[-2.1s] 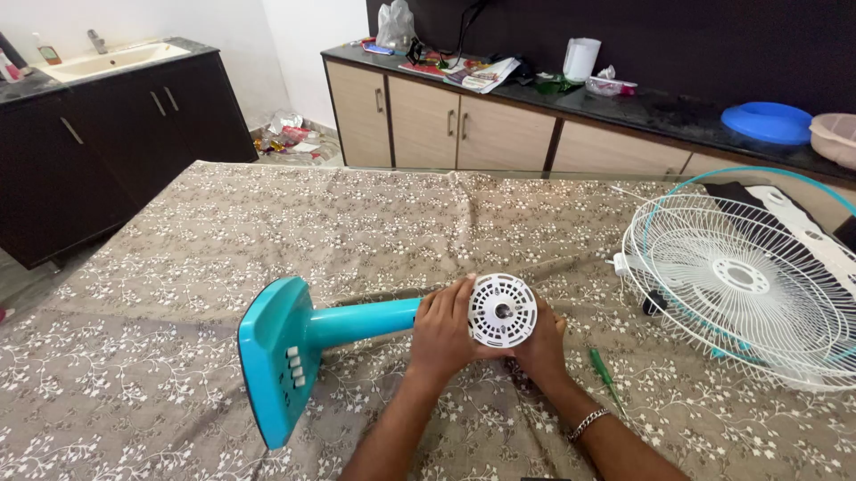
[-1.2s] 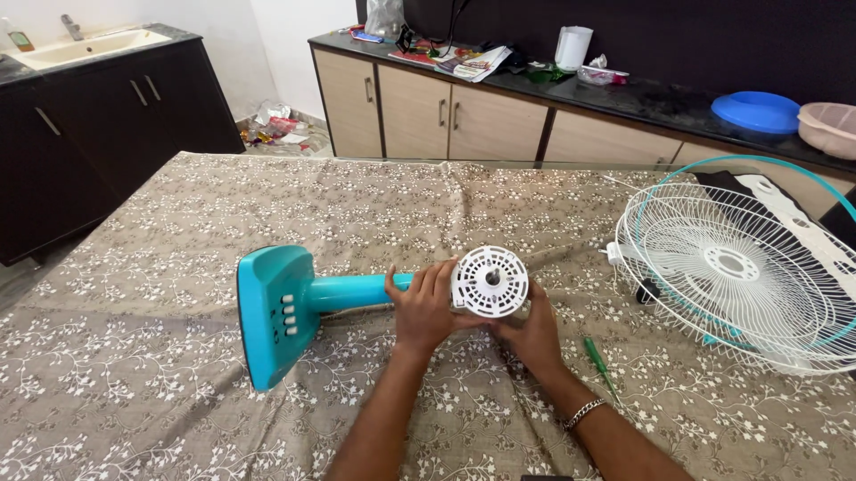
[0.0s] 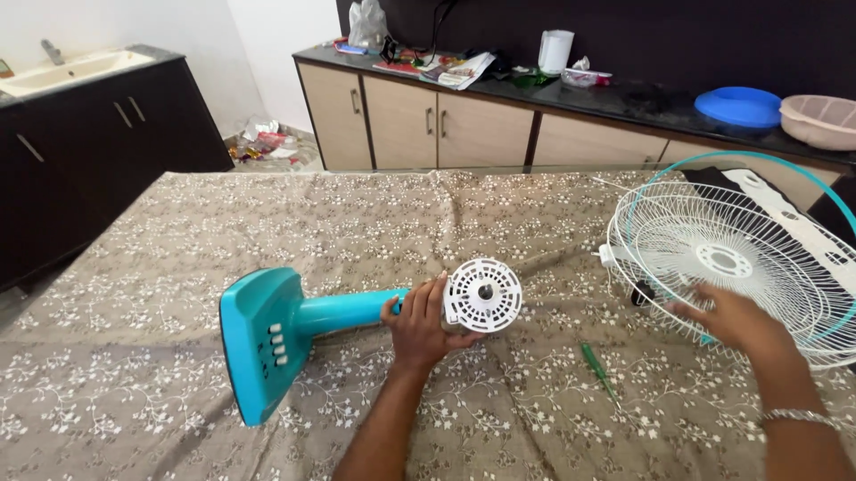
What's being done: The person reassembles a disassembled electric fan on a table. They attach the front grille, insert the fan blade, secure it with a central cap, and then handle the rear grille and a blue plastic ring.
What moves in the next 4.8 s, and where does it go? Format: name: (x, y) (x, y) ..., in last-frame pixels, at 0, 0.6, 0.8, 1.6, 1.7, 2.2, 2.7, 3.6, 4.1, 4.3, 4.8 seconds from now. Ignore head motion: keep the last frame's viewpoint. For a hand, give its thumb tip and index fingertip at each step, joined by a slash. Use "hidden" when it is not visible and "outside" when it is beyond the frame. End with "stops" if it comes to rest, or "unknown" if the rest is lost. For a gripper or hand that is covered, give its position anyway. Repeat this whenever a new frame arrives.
white wire rear grille: (722, 261) (718, 246) (706, 230) (522, 249) (507, 261) (486, 287) (486, 285) (479, 282) (478, 283) (480, 284) (483, 288)
left hand: (485, 335)/(440, 279) (485, 331)/(441, 277) (485, 330)/(441, 276) (477, 322)/(442, 283) (476, 320)/(443, 283) (470, 320)/(446, 284) (464, 321)/(448, 286) (372, 337)/(375, 328) (320, 356)/(307, 352) (381, 339)/(366, 328) (484, 331)/(487, 256)
right hand: (667, 301)/(690, 286) (709, 307)/(720, 299) (705, 308)/(722, 299) (626, 425)/(614, 412) (616, 434)/(603, 421) (599, 431)/(585, 420) (541, 348)/(538, 302) (481, 277)/(481, 265) (480, 279)/(478, 265) (481, 277)/(480, 265) (487, 281)/(483, 267)

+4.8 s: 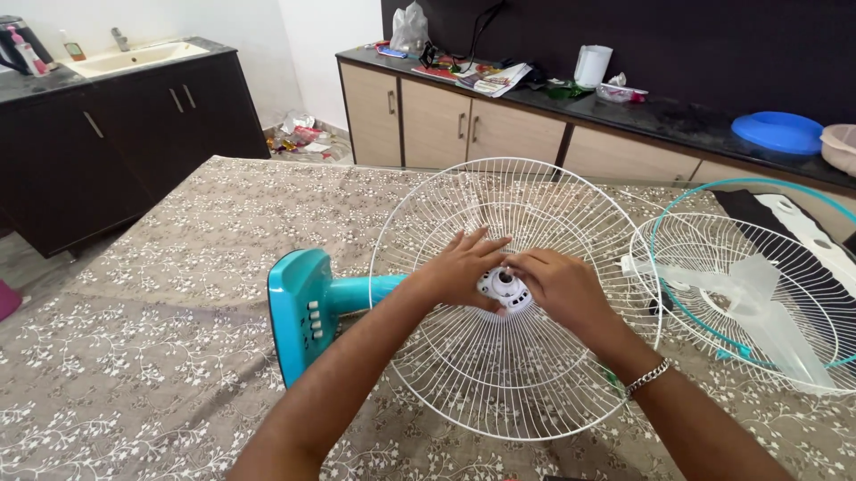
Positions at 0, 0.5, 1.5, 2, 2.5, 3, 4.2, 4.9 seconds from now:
translucent three-wing fan blade: (745, 295) (745, 295) (745, 295) (745, 295) (745, 295) (745, 295) (521, 285) (561, 241)
left hand: (505, 322)/(514, 253) (506, 331)/(514, 262) (510, 298)/(513, 278) (519, 291)/(514, 282) (518, 292)/(512, 286) (517, 289)/(510, 284) (506, 300)/(506, 280) (515, 293)/(508, 280)
right hand: (513, 275)/(510, 262) (517, 288)/(511, 277) (516, 292)/(511, 278) (569, 270)/(613, 234) (625, 260)/(630, 262) (723, 296)/(787, 293) (558, 341)/(578, 266) (580, 301)/(574, 274)

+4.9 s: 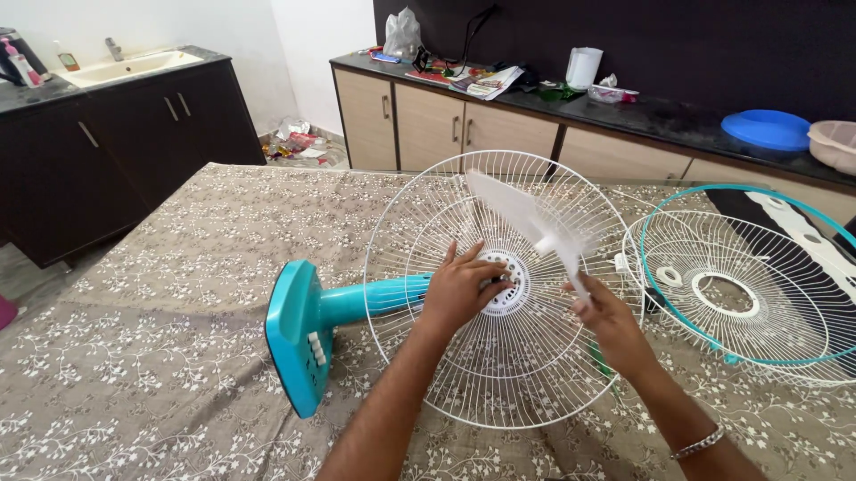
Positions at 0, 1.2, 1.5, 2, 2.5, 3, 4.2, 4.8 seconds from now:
teal fan stand with motor: (376, 298) (378, 296) (379, 295) (359, 300) (354, 299) (355, 299) (383, 298) (383, 298)
translucent three-wing fan blade: (555, 238) (508, 270) (510, 260) (512, 258) (508, 265) (506, 266) (516, 283) (514, 282)
left hand: (512, 291)/(504, 278) (503, 302)/(501, 280) (490, 298)/(496, 275) (470, 285)/(489, 248) (440, 293)/(473, 248) (448, 287)/(464, 232) (519, 285)/(512, 276) (521, 285)/(482, 219)
right hand: (575, 297)/(569, 271) (546, 331)/(541, 283) (546, 322)/(541, 277) (555, 315)/(545, 272) (570, 314)/(543, 271) (561, 318)/(537, 276) (624, 264)/(620, 271) (614, 226)/(608, 233)

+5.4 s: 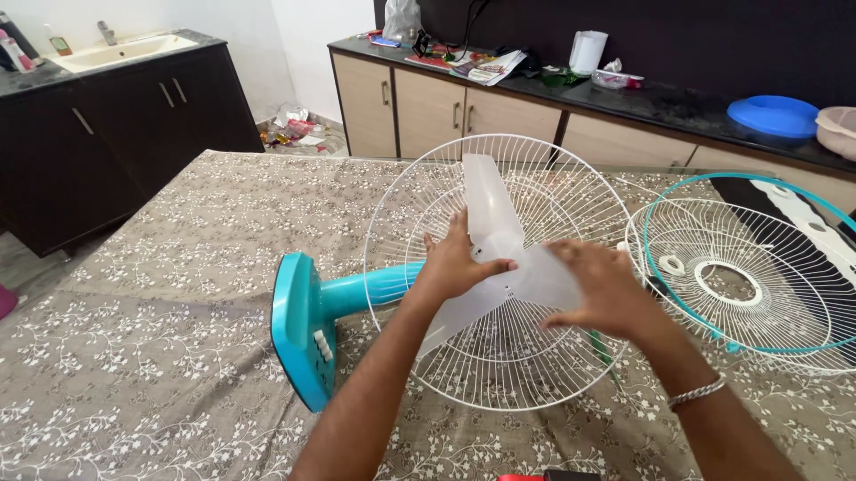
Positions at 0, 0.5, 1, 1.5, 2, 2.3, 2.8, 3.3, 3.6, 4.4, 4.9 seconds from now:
teal fan stand with motor: (377, 287) (355, 292) (357, 289) (371, 288) stops
translucent three-wing fan blade: (504, 265) (508, 269) (508, 261) (511, 266) (648, 161) (738, 212) (729, 266) stops
left hand: (519, 268)/(458, 202) (470, 257)/(474, 247) (451, 273)/(478, 255) (477, 263)/(498, 249) (495, 281)/(499, 254) (504, 283)/(505, 258) (502, 289)/(507, 263) (499, 301)/(509, 268) (495, 309)/(512, 264) (477, 313)/(502, 260) (481, 313)/(501, 248)
right hand: (543, 322)/(553, 243) (546, 320)/(531, 252) (545, 312)/(541, 235) (553, 314)/(545, 240) (627, 240)/(692, 164) (713, 258)/(784, 218) (685, 259)/(707, 252) (614, 263)/(611, 253) (618, 257)/(617, 243) (504, 281)/(500, 269) (502, 269)/(500, 260)

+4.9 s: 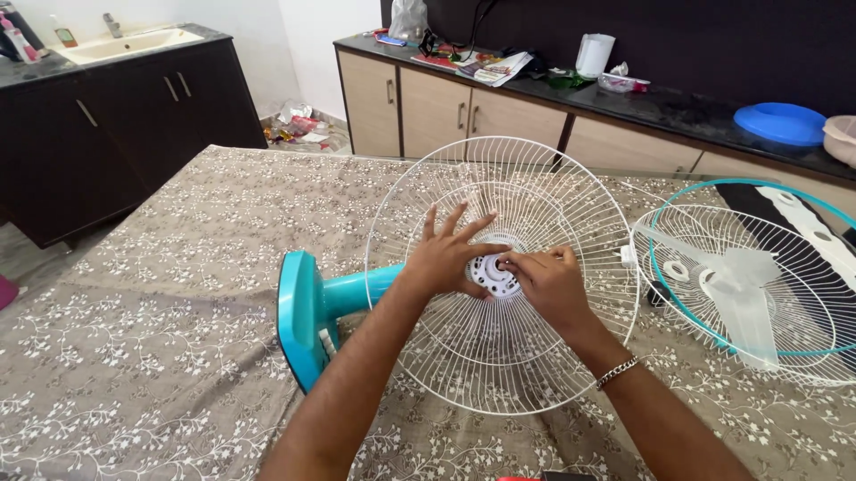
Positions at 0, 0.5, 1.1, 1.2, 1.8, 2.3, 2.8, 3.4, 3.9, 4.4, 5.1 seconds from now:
teal fan stand with motor: (374, 286) (366, 287) (375, 287) (376, 288) (378, 284) (355, 291) (379, 282) stops
left hand: (485, 314)/(506, 249) (476, 302)/(507, 246) (489, 303)/(490, 244) (489, 301)/(487, 245) (378, 264)/(369, 249) (426, 275)/(400, 235) (505, 263)/(497, 254) (507, 276)/(501, 267) stops
right hand: (507, 271)/(505, 261) (506, 267)/(506, 257) (506, 267)/(503, 258) (504, 264)/(502, 256) (502, 258)/(502, 252) (503, 264)/(499, 257) (509, 263)/(527, 236) (625, 240)/(626, 233) (636, 242)/(635, 233) (679, 269)/(689, 247) (667, 284)/(673, 268)

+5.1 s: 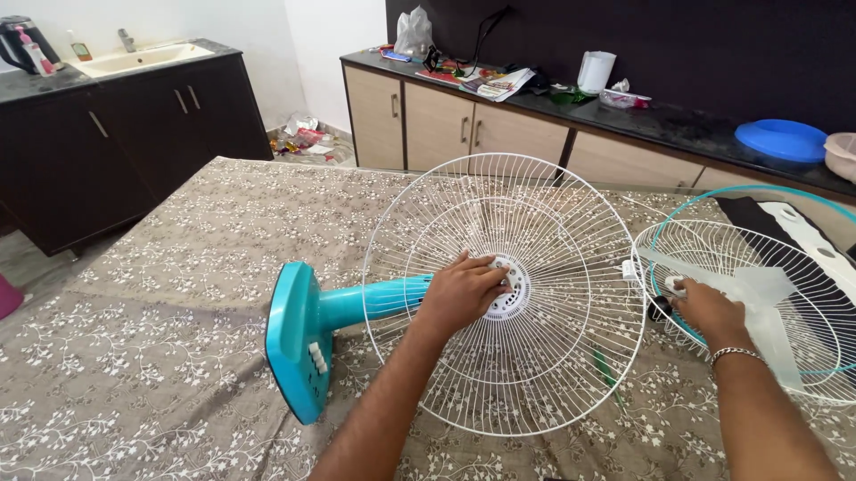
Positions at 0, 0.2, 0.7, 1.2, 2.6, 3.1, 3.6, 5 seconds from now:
white plastic lock nut: (675, 285) (676, 285) (672, 287) (686, 255) (495, 282) stops
left hand: (510, 294)/(506, 281) (510, 294)/(506, 284) (510, 295)/(505, 286) (511, 293)/(506, 284) (510, 310)/(504, 261) (508, 306)/(506, 262) (506, 301)/(505, 264) (491, 322)/(490, 251)
right hand: (670, 301)/(676, 285) (670, 300)/(681, 275) (676, 299)/(674, 286) (677, 271)/(691, 249) (508, 285)/(506, 280) (507, 283)/(504, 276) (506, 285)/(505, 274) (500, 302)/(504, 262)

